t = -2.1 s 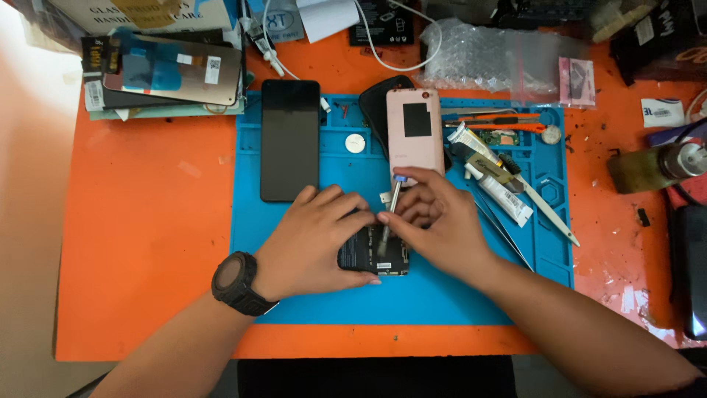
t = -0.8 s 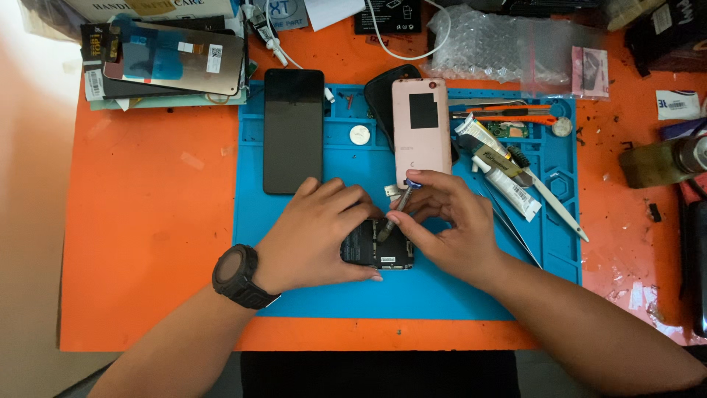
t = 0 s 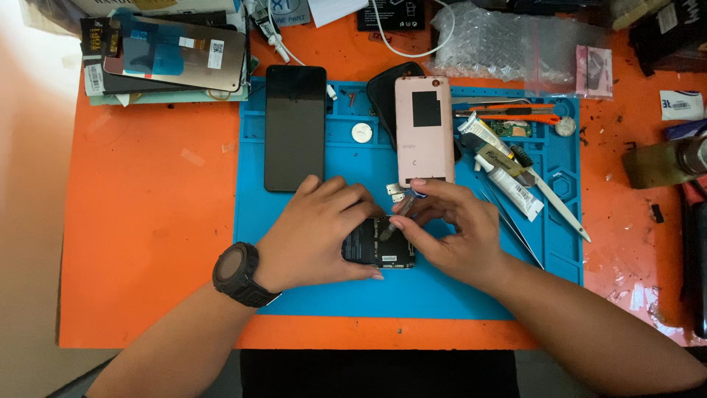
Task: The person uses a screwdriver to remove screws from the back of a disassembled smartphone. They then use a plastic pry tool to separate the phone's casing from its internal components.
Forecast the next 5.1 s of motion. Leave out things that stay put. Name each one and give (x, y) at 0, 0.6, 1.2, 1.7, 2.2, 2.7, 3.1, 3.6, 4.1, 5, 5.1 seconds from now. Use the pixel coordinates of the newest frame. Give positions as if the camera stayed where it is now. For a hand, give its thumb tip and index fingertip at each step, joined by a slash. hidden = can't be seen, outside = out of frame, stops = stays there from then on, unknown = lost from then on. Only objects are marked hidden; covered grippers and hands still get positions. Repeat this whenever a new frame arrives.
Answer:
silver screwdriver with blue cap: (402, 213) (396, 237) (395, 239) (396, 236) (398, 237) (424, 202) (430, 195) (435, 195) (449, 219) (423, 241) (422, 240)
left hand: (380, 277)/(373, 215) (381, 273)/(373, 216) (383, 277)/(373, 218) (379, 273)/(373, 218) (381, 277)/(374, 218) (386, 269)/(372, 224) (387, 244)/(381, 236) (399, 230)/(391, 220) (386, 277)/(385, 217) stops
right hand: (403, 220)/(415, 178) (399, 244)/(394, 232) (397, 241)/(391, 229) (394, 243)/(396, 223) (400, 242)/(398, 222) (412, 218)/(451, 165) (415, 210)/(460, 155) (420, 212)/(471, 162) (433, 228)/(479, 189) (419, 250)/(425, 232) (412, 263)/(426, 238)

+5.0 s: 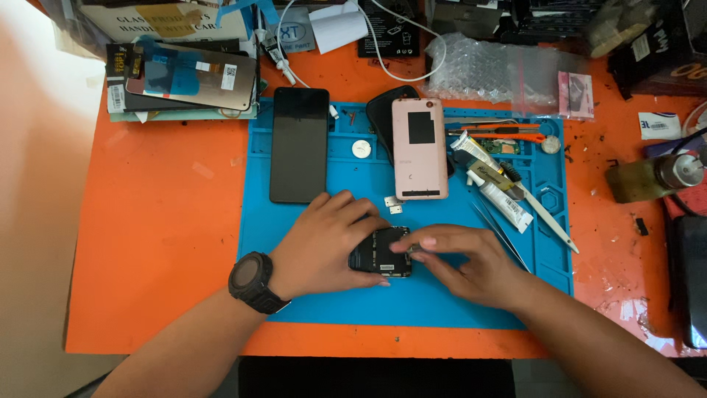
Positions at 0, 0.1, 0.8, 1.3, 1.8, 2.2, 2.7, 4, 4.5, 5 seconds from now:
silver screwdriver with blue cap: (419, 248) (418, 247) (427, 238) (423, 241) (422, 234) (419, 235) (428, 227) (429, 244) (422, 254) (406, 279)
right hand: (415, 257)/(420, 238) (409, 269)/(421, 244) (432, 240)/(431, 224) (418, 254)/(427, 233) (432, 238)/(426, 219) (422, 240)/(421, 219) (428, 235)/(443, 200) (419, 253)/(439, 220) (409, 266)/(420, 239) (406, 283)/(400, 285)

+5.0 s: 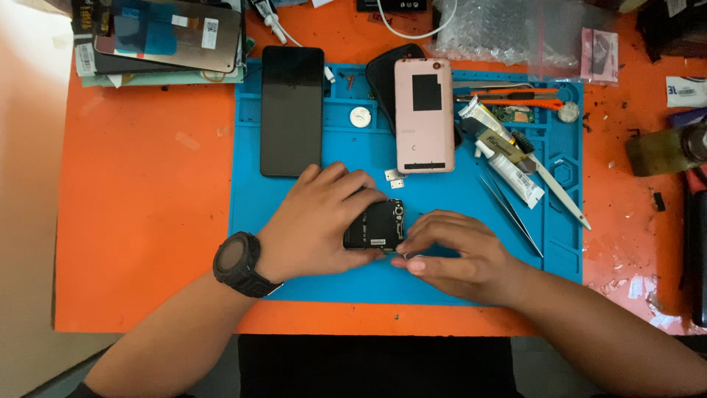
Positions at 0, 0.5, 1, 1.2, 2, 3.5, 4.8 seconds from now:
silver screwdriver with blue cap: (408, 258) (409, 247) (414, 244) (420, 239) (414, 243) (437, 206) (392, 244)
left hand: (379, 259)/(377, 201) (378, 255)/(378, 202) (378, 255)/(380, 201) (381, 259)/(379, 203) (381, 260)/(379, 202) (390, 269)/(394, 202) (377, 266)/(376, 201)
right hand: (408, 262)/(401, 265) (413, 256)/(410, 247) (420, 245)/(417, 236) (427, 239)/(421, 231) (425, 246)/(420, 238) (421, 223)/(468, 170) (391, 252)/(398, 243)

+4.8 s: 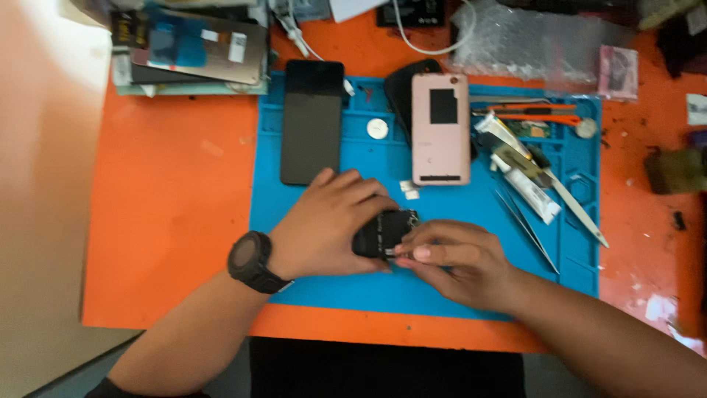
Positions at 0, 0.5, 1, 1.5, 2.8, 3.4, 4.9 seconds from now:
silver screwdriver with blue cap: (407, 254) (405, 253) (408, 252) (407, 258) (402, 259) (404, 259) (441, 196)
left hand: (390, 275)/(392, 211) (391, 270)/(393, 210) (392, 274)/(397, 214) (391, 274)/(397, 214) (394, 271)/(397, 214) (394, 268)/(397, 213) (404, 257)/(398, 231)
right hand: (405, 262)/(413, 253) (402, 273)/(409, 245) (407, 261)/(410, 235) (414, 260)/(413, 238) (401, 272)/(406, 251) (397, 277)/(406, 247) (435, 203)/(473, 154)

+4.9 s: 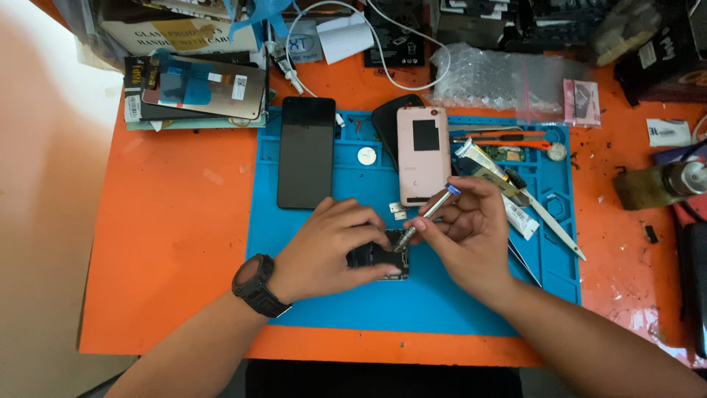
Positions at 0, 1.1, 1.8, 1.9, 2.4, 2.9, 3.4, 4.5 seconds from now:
silver screwdriver with blue cap: (425, 217) (404, 230) (390, 279) (383, 302) (389, 276) (395, 258) (386, 273) (392, 266)
left hand: (393, 275)/(386, 250) (378, 288)/(378, 230) (380, 281)/(383, 229) (383, 289)/(387, 230) (381, 291)/(386, 235) (364, 283)/(382, 232) stops
right hand: (420, 223)/(451, 178) (403, 233)/(413, 187) (394, 290)/(379, 282) (383, 327)/(367, 297) (383, 292)/(391, 278) (388, 268)/(397, 247) (388, 281)/(383, 277) (396, 263)/(386, 254)

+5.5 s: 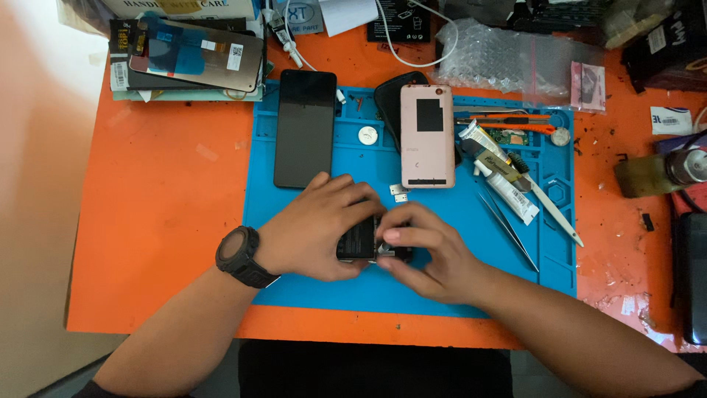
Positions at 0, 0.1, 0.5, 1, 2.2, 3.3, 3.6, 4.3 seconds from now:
silver screwdriver with blue cap: (386, 248) (386, 241) (416, 210) (393, 221) (400, 227) (400, 233) stops
left hand: (368, 266)/(382, 215) (368, 264)/(382, 216) (381, 268)/(374, 233) (370, 276)/(377, 218) stops
right hand: (384, 258)/(385, 237) (386, 248)/(385, 223) (414, 218)/(443, 176) (388, 228)/(402, 180) (396, 229)/(413, 198) (393, 242)/(409, 215) (397, 239)/(410, 208) (390, 246)/(404, 217)

